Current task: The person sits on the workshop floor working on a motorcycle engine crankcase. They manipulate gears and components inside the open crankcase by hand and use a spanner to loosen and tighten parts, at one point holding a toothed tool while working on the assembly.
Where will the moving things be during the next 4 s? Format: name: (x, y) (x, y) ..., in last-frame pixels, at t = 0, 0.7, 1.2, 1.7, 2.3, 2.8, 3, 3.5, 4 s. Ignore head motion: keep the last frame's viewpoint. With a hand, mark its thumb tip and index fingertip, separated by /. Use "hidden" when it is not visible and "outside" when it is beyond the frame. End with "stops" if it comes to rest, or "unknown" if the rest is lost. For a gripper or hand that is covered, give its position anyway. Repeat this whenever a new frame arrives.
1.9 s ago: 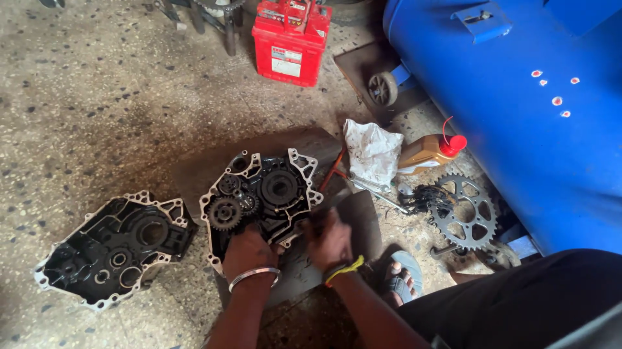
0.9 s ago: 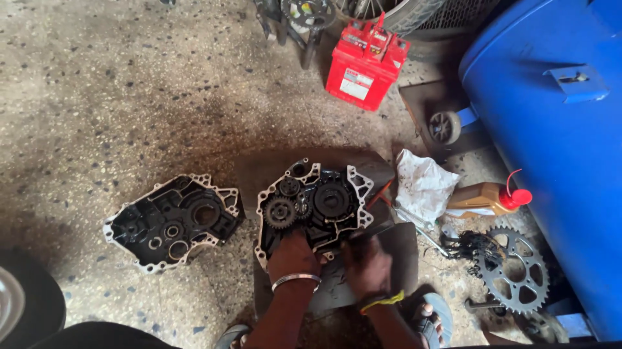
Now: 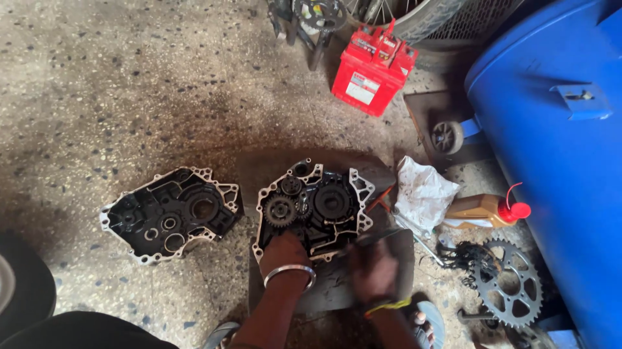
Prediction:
metal hacksaw blade: (369, 238) (372, 240) (367, 241) (385, 240) (419, 240) (410, 255) (381, 252) (376, 215) (270, 115)
left hand: (297, 250)/(292, 245) (297, 253)/(289, 246) (296, 251)/(289, 246) (294, 250)/(288, 247) (312, 251)/(302, 239) (407, 235)/(391, 227) (382, 221)/(378, 220) (372, 192)/(373, 189) (276, 105)/(266, 104)
right hand: (355, 245)/(367, 239) (357, 244)/(369, 239) (348, 246)/(360, 240) (363, 244)/(376, 240) (414, 233)/(409, 232) (420, 276)/(411, 258) (394, 264)/(395, 238) (378, 240)/(375, 228) (391, 234)/(385, 222)

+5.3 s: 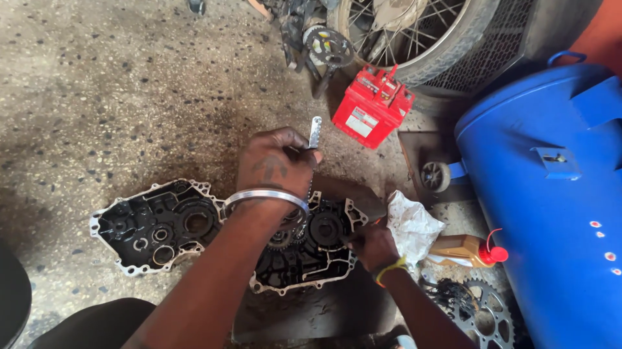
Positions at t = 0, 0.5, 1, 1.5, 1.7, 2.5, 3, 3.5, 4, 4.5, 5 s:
metal hacksaw blade: (310, 171) (305, 183) (313, 186) (342, 176) (338, 171) (337, 166) (339, 166) (343, 163) (345, 157) stops
left hand: (319, 158)/(310, 154) (316, 172)/(304, 170) (324, 178)/(313, 176) (350, 164)/(341, 160) (347, 161)/(336, 157) (346, 158)/(335, 152) (347, 155)/(335, 151) (349, 149)/(338, 145) (351, 145)/(337, 142) (351, 145)/(340, 144) (354, 144)/(342, 142)
right hand: (352, 243)/(354, 241) (370, 234)/(371, 227) (362, 254)/(365, 249) (361, 235)/(364, 233) (357, 257)/(358, 250) (350, 275)/(356, 270) (354, 256)/(360, 253) (370, 248)/(374, 246) (346, 265)/(351, 260) (334, 260)/(339, 259) (335, 263)/(335, 260)

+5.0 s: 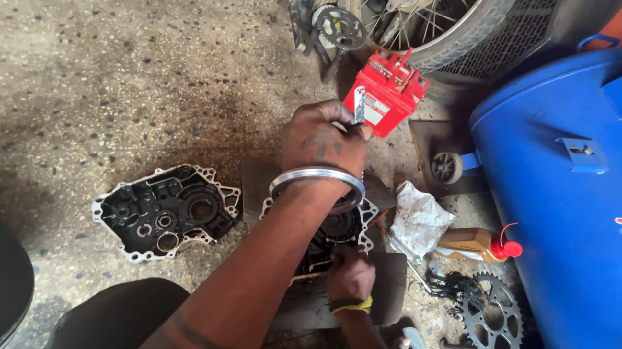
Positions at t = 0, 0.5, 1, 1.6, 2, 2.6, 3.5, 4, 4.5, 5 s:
right hand: (342, 253)/(342, 249) (352, 252)/(349, 246) (331, 253)/(332, 248) (358, 237)/(363, 236) (372, 235)/(378, 232) (357, 238)/(360, 231) (329, 241)/(329, 231) (347, 247)/(348, 241) (340, 245)/(342, 240) (352, 236)/(351, 231)

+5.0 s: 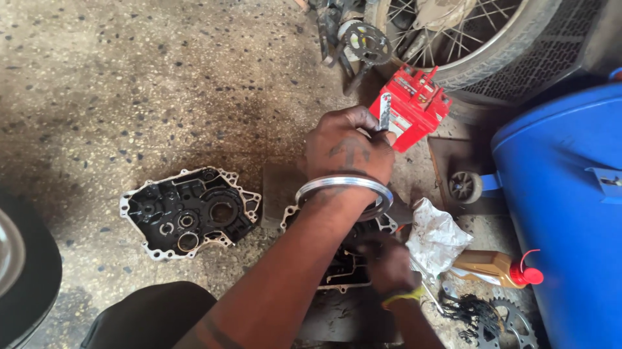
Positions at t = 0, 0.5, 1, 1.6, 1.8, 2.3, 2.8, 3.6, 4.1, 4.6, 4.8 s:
right hand: (364, 246)/(364, 240) (393, 240)/(389, 237) (350, 255)/(353, 250) (336, 254)/(339, 248) (315, 255)/(318, 251) (367, 249)/(366, 245) (323, 249)/(326, 243) (388, 261)/(386, 254) (350, 263)/(349, 258) (352, 259)/(348, 252) (350, 273)/(345, 267)

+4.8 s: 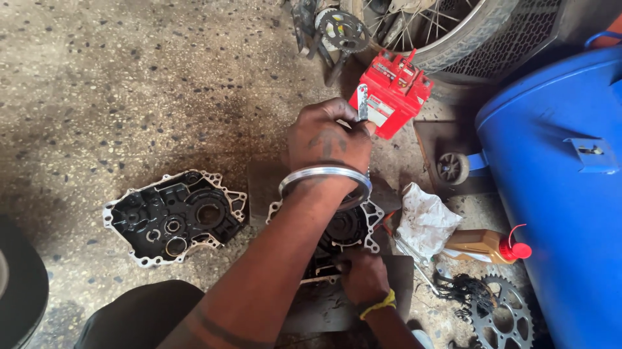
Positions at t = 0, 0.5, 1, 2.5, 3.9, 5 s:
metal hacksaw blade: (365, 140) (366, 138) (365, 137) (364, 139) (415, 225) (464, 260)
left hand: (374, 126)/(357, 125) (371, 125)/(358, 123) (370, 122)/(357, 119) (370, 124)/(356, 123) (425, 211)/(415, 202) (437, 278)/(427, 269)
right hand: (342, 265)/(337, 260) (333, 262)/(332, 255) (339, 244)/(344, 237) (424, 244)/(423, 228) (422, 260)/(423, 231) (455, 265)/(457, 260)

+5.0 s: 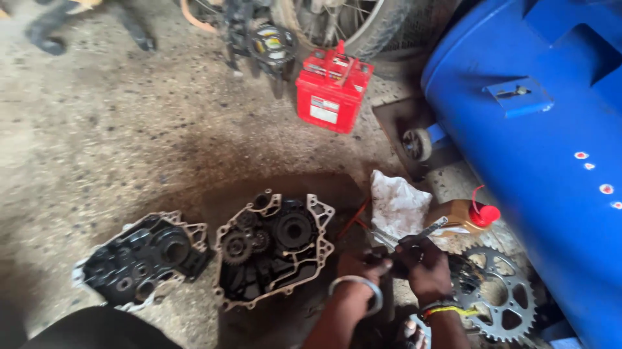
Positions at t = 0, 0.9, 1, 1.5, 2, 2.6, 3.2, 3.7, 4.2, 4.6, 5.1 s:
metal hacksaw blade: (412, 241) (339, 247) (322, 247) (311, 243) (300, 251) (295, 254) (287, 253) (284, 250) (284, 248) stops
left hand: (390, 265)/(384, 258) (209, 260)/(214, 257) (207, 270)/(205, 266) (206, 311)/(194, 300) (208, 298)/(210, 295) (209, 302)/(209, 298) (212, 299)/(211, 296) (211, 298)/(211, 295) (205, 293)/(208, 291) stops
right hand: (403, 249)/(406, 242) (322, 254)/(333, 250) (306, 255)/(317, 248) (291, 253)/(308, 246) (278, 257)/(293, 251) (274, 258)/(287, 252) (269, 260)/(282, 251) (270, 259)/(282, 248) (268, 258)/(280, 245) stops

